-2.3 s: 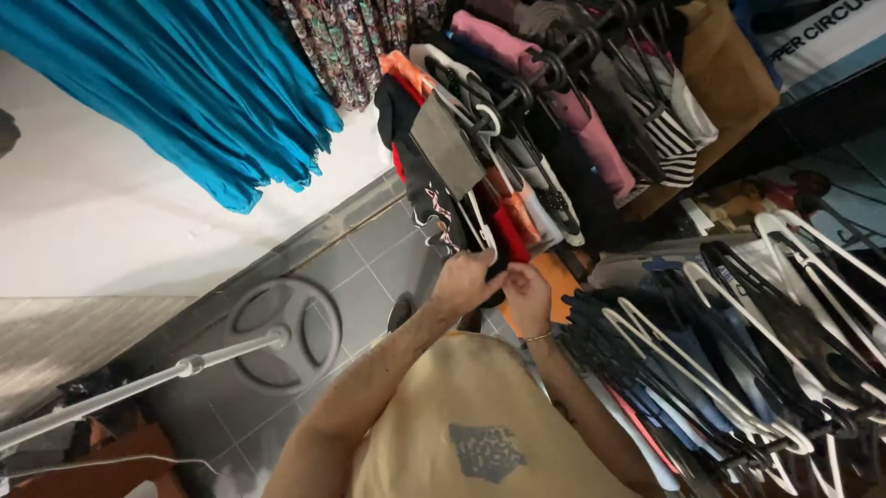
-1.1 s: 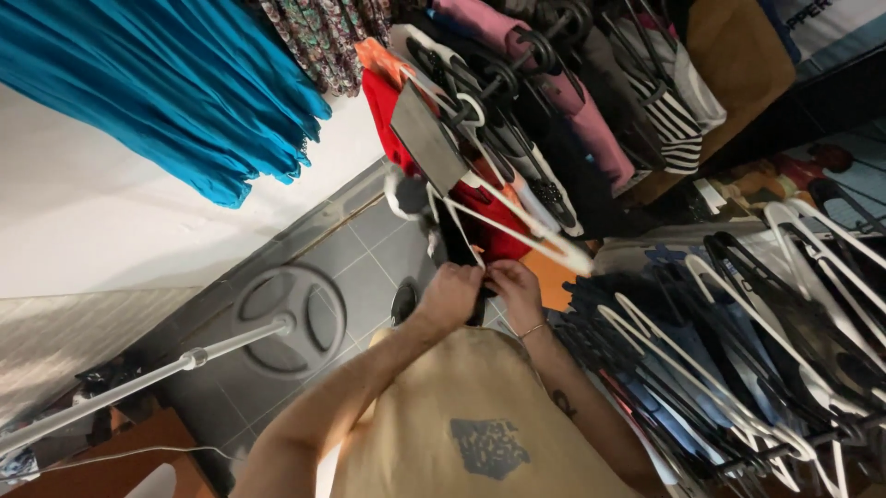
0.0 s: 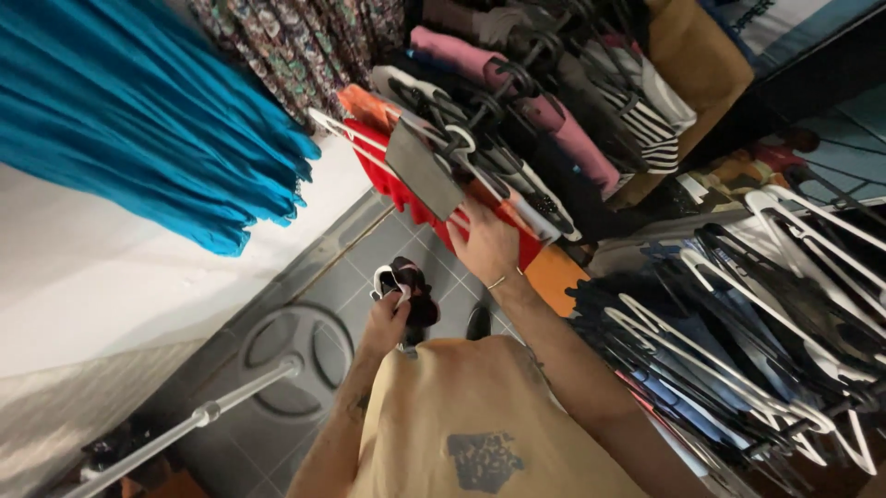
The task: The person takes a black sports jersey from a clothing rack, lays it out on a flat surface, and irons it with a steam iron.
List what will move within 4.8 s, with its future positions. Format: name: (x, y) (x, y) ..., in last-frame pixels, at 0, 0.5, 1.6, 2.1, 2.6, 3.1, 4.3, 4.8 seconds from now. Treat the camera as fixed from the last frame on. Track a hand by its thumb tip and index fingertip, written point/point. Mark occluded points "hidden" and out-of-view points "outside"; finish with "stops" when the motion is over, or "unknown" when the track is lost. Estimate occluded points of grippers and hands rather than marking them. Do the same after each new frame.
black Creekside 11 sports jersey: (413, 293) (430, 312) (501, 429) outside outside outside outside outside
white plastic hanger: (390, 163) (472, 224) outside outside outside outside outside outside
left hand: (407, 303)/(408, 301) (414, 298)/(403, 287) (519, 478)/(493, 470) outside outside outside outside outside
right hand: (449, 226)/(462, 204) (491, 261)/(491, 255) outside outside outside outside outside outside

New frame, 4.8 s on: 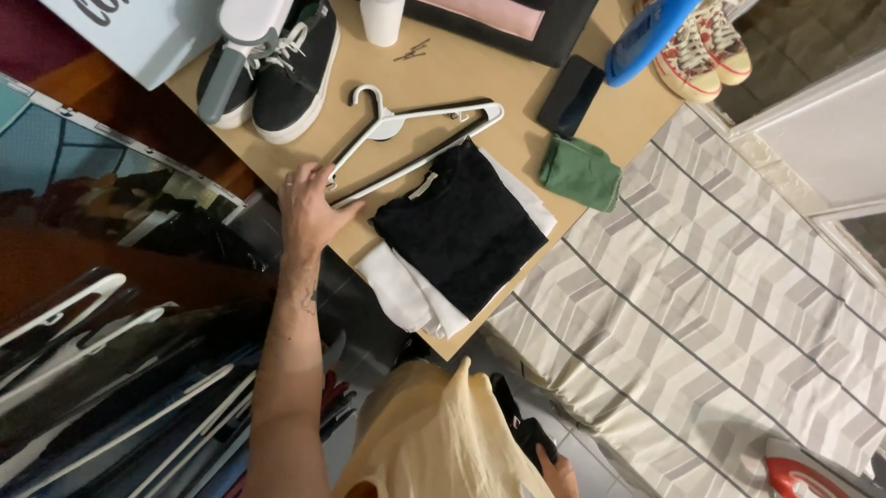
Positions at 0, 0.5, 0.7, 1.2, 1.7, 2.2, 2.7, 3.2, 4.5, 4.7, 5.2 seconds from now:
black Creekside 11 sports jersey: (523, 432) (522, 439) (524, 443) (522, 444) (539, 479) outside outside outside outside outside outside
folded green cloth: (580, 173) (580, 173) (580, 173) (580, 173) (580, 173) (580, 173) (554, 151) (566, 166) stops
left hand: (361, 203)/(335, 170) (363, 199)/(332, 166) (360, 194)/(332, 168) (364, 191)/(329, 156) (546, 297)/(542, 296) (597, 248)/(623, 219) (554, 180)/(561, 159) outside outside outside outside
right hand: (536, 444)/(540, 469) (531, 450)/(534, 472) (532, 452)/(535, 477) (535, 465)/(537, 486) (552, 497)/outside outside outside outside outside outside outside

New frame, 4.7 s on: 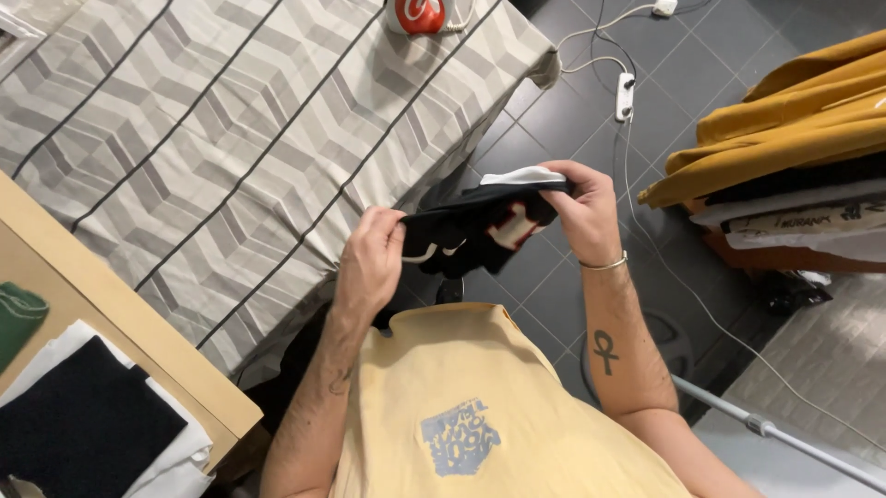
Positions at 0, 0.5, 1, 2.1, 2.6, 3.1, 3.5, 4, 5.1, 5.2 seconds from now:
black Creekside 11 sports jersey: (471, 228) (451, 228) (481, 262) (483, 249) (496, 238) (466, 234) (471, 239) (485, 223) (452, 229) (459, 221)
left hand: (399, 225)/(409, 221) (463, 241)/(479, 229) (460, 285)/(470, 291) (414, 204)/(420, 187) (405, 190)/(391, 186) (386, 152)/(390, 160) (380, 182)/(374, 181) (382, 138)/(379, 144) (305, 186)/(317, 180) (265, 194)/(279, 181)
right hand: (540, 184)/(534, 169) (529, 212)/(498, 244) (500, 280)/(503, 284) (588, 275)/(593, 270) (642, 237)/(630, 250) (613, 269)/(626, 254) (638, 232)/(644, 234) (675, 214)/(667, 232) (628, 227)/(648, 217) (651, 197)/(658, 187)

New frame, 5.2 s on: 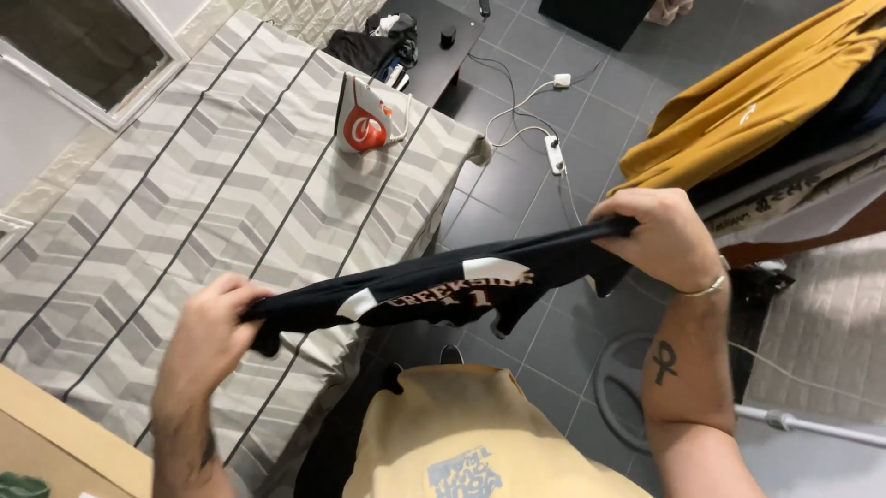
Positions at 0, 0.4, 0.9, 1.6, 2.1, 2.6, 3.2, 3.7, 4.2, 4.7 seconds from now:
black Creekside 11 sports jersey: (443, 293) (404, 280) (333, 318) (177, 259) (204, 240) (228, 245) (233, 249) stops
left hand: (267, 313)/(278, 298) (122, 404)/(130, 382) outside outside (132, 284)/(97, 280) (302, 356)/(266, 351) (296, 407)/(250, 455) (287, 350)/(278, 347) (259, 398)/(252, 400) (274, 382)/(262, 382)
right hand: (591, 235)/(593, 226) (626, 162)/(603, 146) (508, 109)/(513, 120) (215, 92)/(219, 99) (250, 165)/(238, 134) (374, 263)/(362, 239) (383, 256)/(374, 248) (392, 260)/(383, 247) (381, 242)/(380, 235) (387, 240)/(386, 233)

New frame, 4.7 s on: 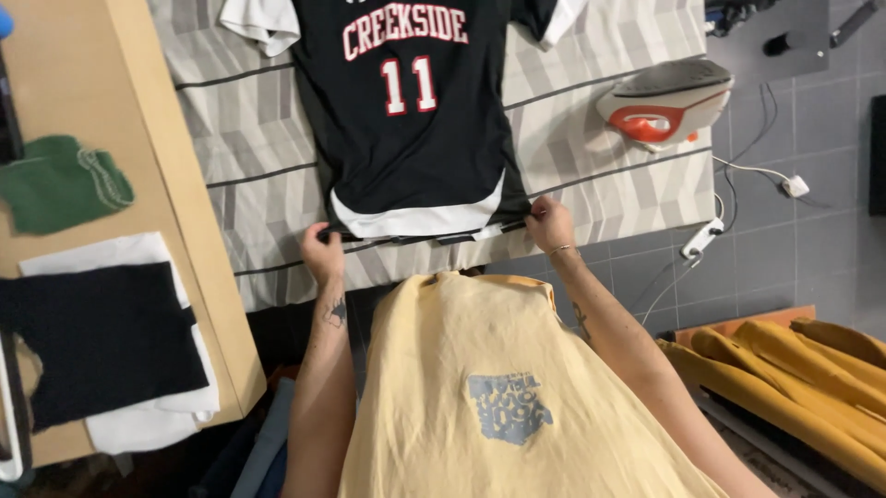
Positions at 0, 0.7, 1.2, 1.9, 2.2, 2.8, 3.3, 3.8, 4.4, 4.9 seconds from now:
black Creekside 11 sports jersey: (410, 89) (412, 93) (413, 94) outside outside outside outside (420, 107) stops
left hand: (333, 232)/(324, 223) (317, 203)/(297, 190) (236, 211)/(235, 177) outside outside outside outside (294, 272)/(309, 234) (336, 282)/(337, 270) (341, 284)/(342, 273)
right hand: (527, 218)/(533, 212) (557, 170)/(556, 163) (623, 150)/(612, 116) outside outside unknown

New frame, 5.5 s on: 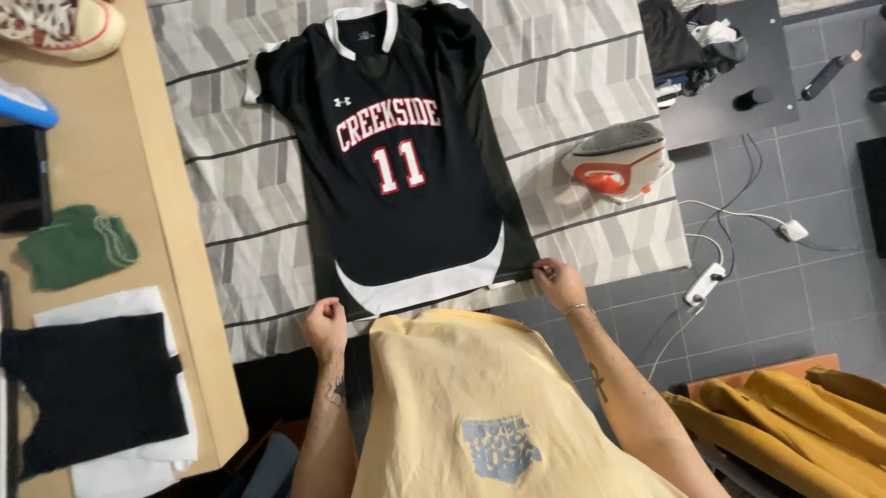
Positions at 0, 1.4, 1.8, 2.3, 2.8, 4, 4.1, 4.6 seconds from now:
black Creekside 11 sports jersey: (399, 167) (409, 151) (408, 151) (405, 154) (403, 148) (400, 167) stops
left hand: (337, 304)/(337, 300) (378, 121)/(358, 101) (376, 123)/(356, 102) (376, 122)/(356, 101) (376, 121)/(355, 100) (495, 119)/(492, 124) (495, 120)/(492, 126) (505, 123)/(502, 119)
right hand: (537, 272)/(535, 266) (460, 11)/(467, 14) outside outside/(567, 0) (533, 37)/(546, 37) (546, 17)/(554, 21) (545, 18)/(554, 23) (543, 35)/(563, 38)

